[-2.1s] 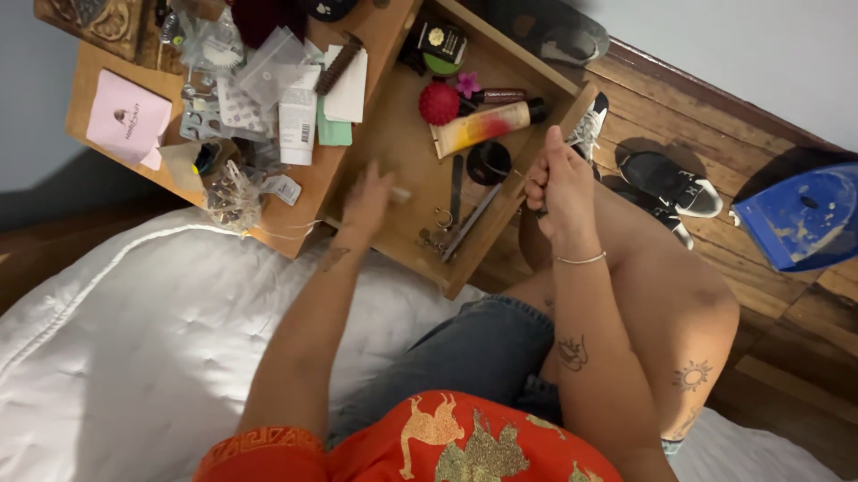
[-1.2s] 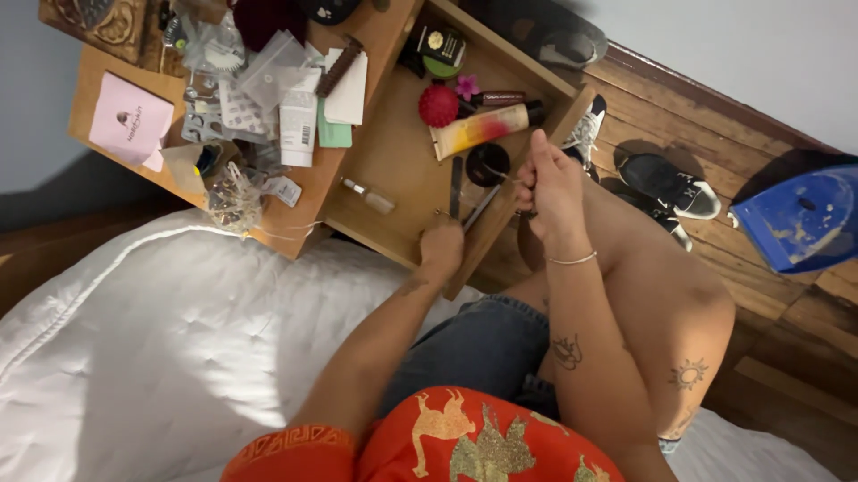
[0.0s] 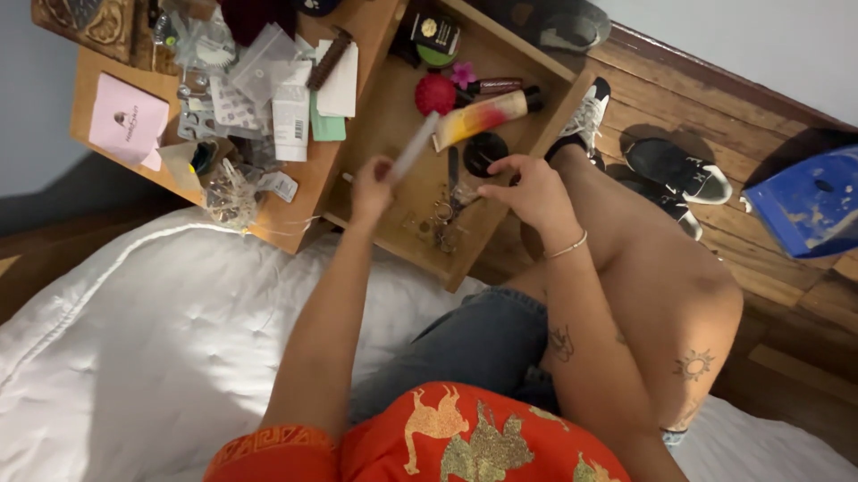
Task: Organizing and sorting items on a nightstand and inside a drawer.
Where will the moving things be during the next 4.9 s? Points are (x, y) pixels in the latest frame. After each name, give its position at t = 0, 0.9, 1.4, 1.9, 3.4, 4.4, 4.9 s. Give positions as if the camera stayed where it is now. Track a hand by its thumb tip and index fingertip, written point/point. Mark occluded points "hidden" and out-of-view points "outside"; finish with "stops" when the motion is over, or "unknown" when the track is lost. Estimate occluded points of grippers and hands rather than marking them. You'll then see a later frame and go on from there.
silver nail file: (413, 149) (381, 151) stops
tiny clear packet with a pale disc: (463, 194) (463, 194) (463, 194) (463, 194) (467, 192) (445, 204) hidden
bunch of dark beaded jewelry: hidden hidden hidden (500, 188) (526, 184) (528, 175) (525, 181)
left hand: (396, 176)/(395, 164) (420, 216)/(423, 214) (418, 215)/(424, 206) (432, 230)/(430, 223) (454, 204)/(463, 193) (424, 198)/(423, 196) (408, 187)/(405, 173)
right hand: (483, 193)/(496, 172) (478, 199)/(491, 181) (481, 198)/(494, 178) (477, 206)/(491, 185) (502, 204)/(514, 180) (496, 169)/(497, 175) (498, 183)/(509, 185)

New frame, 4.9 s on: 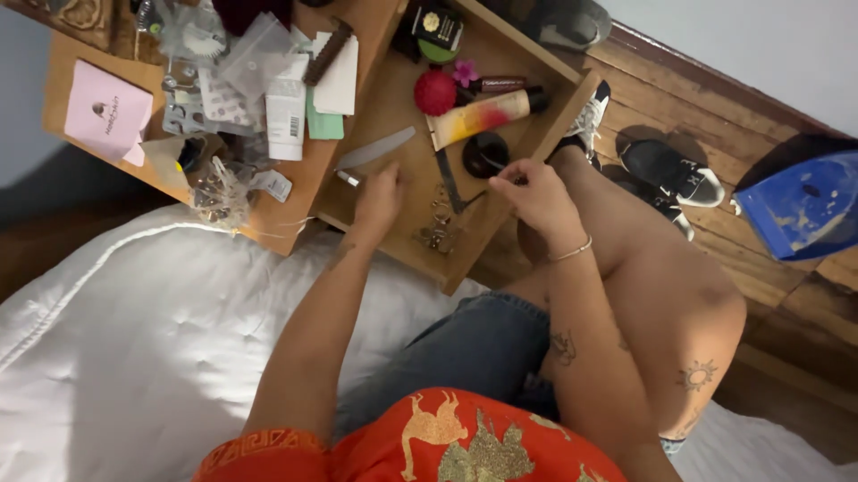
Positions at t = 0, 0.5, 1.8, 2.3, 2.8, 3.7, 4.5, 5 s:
bunch of dark beaded jewelry: (520, 179) (522, 178) (528, 172) (510, 185) (461, 216) (467, 226) (504, 190) (513, 185)
small silver earring: hidden hidden (427, 200) (421, 208) (432, 214) (424, 222) hidden hidden
left hand: (401, 183)/(398, 169) (405, 198)/(414, 171) (418, 204)/(428, 191) (414, 212)/(422, 202) (420, 217)/(431, 201) (420, 230)/(426, 207) (426, 222)/(425, 211) (423, 230)/(423, 223)
right hand: (493, 181)/(504, 184) (495, 179)/(505, 183) (506, 161)/(497, 165) (482, 195)/(476, 180) (442, 231)/(440, 203) (436, 226)/(438, 213) (475, 197)/(478, 191) (486, 188)/(488, 187)

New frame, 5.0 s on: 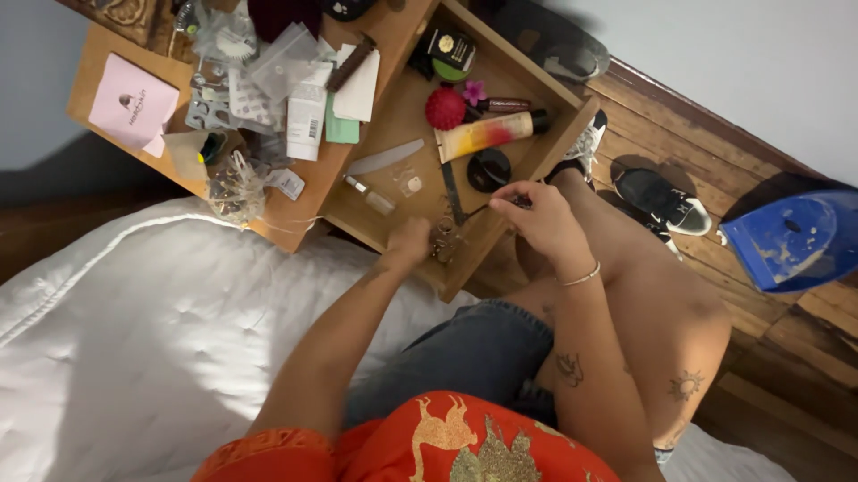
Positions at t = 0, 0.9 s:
clear zip bag with rings: (284, 58) (276, 36)
bunch of dark beaded jewelry: (520, 201) (493, 196)
left hand: (426, 243)/(425, 236) (286, 67)/(253, 32)
right hand: (494, 202)/(496, 202) (469, 193)/(467, 195)

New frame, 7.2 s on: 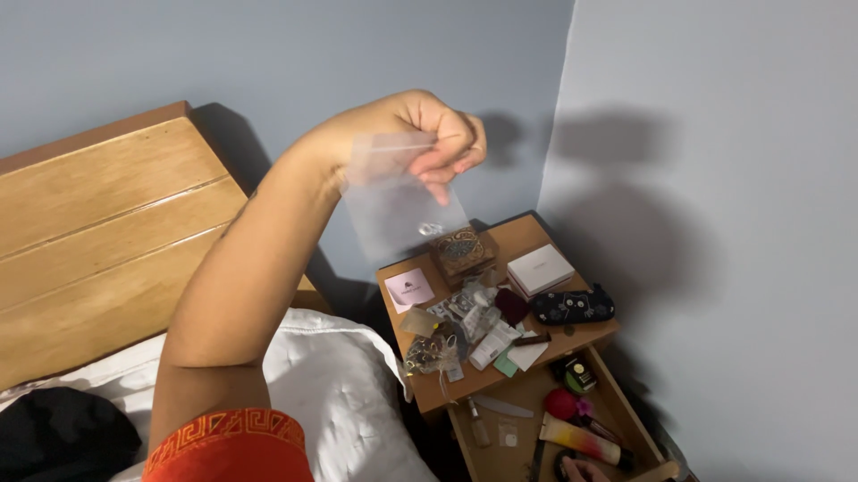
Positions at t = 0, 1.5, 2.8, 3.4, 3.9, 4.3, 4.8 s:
clear zip bag with rings: (402, 201) (442, 289) (428, 261) stops
bunch of dark beaded jewelry: hidden (545, 445) (532, 441) (524, 432) (517, 424) (543, 412) (561, 408)
left hand: (438, 177)/(409, 168) (420, 295)/(420, 292) (463, 415)/(467, 395) (476, 406)/(500, 417) (506, 405)/(515, 393) (500, 393)/(502, 358) outside/(502, 452)
right hand: (566, 455)/(571, 461) (531, 431)/(528, 433) (511, 431)/(515, 430) (482, 431)/(490, 408) (536, 399)/(520, 388) (572, 402)/(545, 378) (580, 394)/(554, 378)

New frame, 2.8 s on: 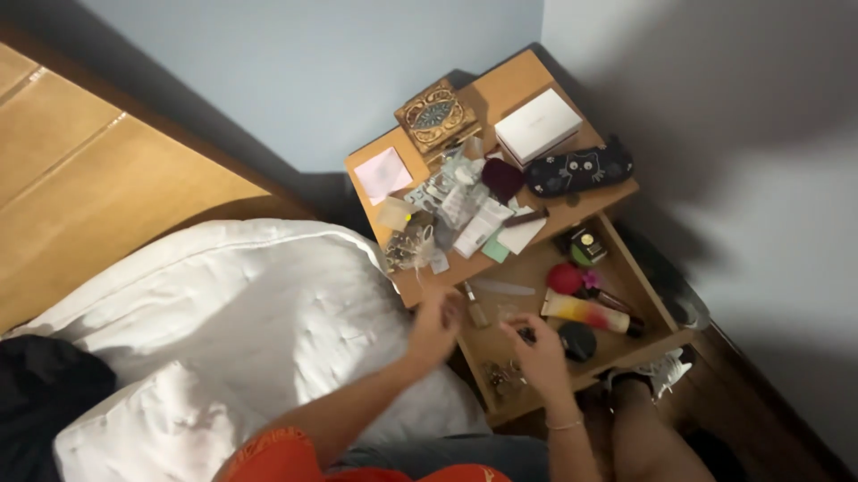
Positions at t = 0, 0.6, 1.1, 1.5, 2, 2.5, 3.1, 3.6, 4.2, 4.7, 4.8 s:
bunch of dark beaded jewelry: (527, 333) (518, 325) (511, 318) (537, 305) (556, 296) (553, 302) (546, 309) (545, 311) (553, 305) stops
cluster of metal rings and earrings: (504, 376) hidden hidden hidden hidden hidden (517, 326) (540, 314) (547, 304) stops
left hand: (454, 316)/(456, 296) (467, 306)/(493, 313) (499, 300)/(507, 287) (489, 294)/(488, 257) (485, 371)/(501, 337) (487, 347)/(490, 339) (516, 333)/(522, 318) (536, 323)/(548, 295) (478, 356)/(481, 341) (482, 357)/(482, 348) (482, 359)/(482, 349)
right hand: (504, 327)/(509, 324) (473, 333)/(480, 310) (529, 292)/(512, 281) (568, 290)/(538, 270) (576, 279)/(548, 267) (566, 287)/(544, 276) (562, 294)/(536, 289) (560, 292)/(544, 290) (575, 284)/(545, 265) stops

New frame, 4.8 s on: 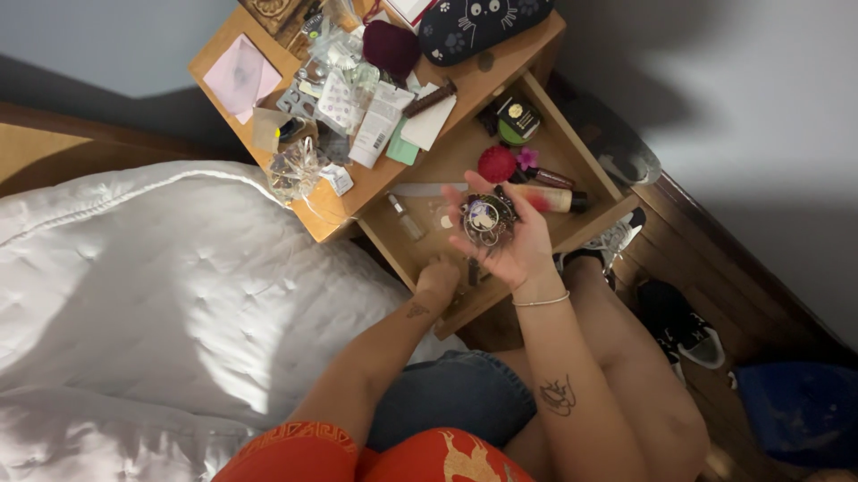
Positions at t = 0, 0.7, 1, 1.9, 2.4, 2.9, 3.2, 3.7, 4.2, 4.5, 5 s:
bunch of dark beaded jewelry: (488, 218) (500, 220) (501, 215) (495, 209) (503, 210) (503, 205) (505, 213) (512, 214) (510, 223) (511, 233) (513, 237)
cluster of metal rings and earrings: (484, 217) (495, 221) (496, 214) (488, 209) (496, 211) (496, 202) (500, 212) (509, 212) (506, 223) (507, 234) (509, 239)
left hand: (448, 279)/(447, 269) (478, 230)/(476, 216) (481, 233)/(487, 211) (445, 272)/(447, 273) (436, 239)/(444, 235) (498, 241)/(519, 214) (472, 222)/(485, 202) (464, 283)/(466, 272) (463, 291)/(470, 280) stops
right hand: (508, 186)/(468, 174) (511, 191)/(486, 189) (516, 188)/(489, 187) (519, 183)/(476, 162) (529, 180)/(480, 164) (524, 182)/(485, 180) (527, 179)/(493, 178) (533, 182)/(502, 184) (532, 188)/(494, 187) (533, 196)/(497, 198) (533, 199)/(501, 210)

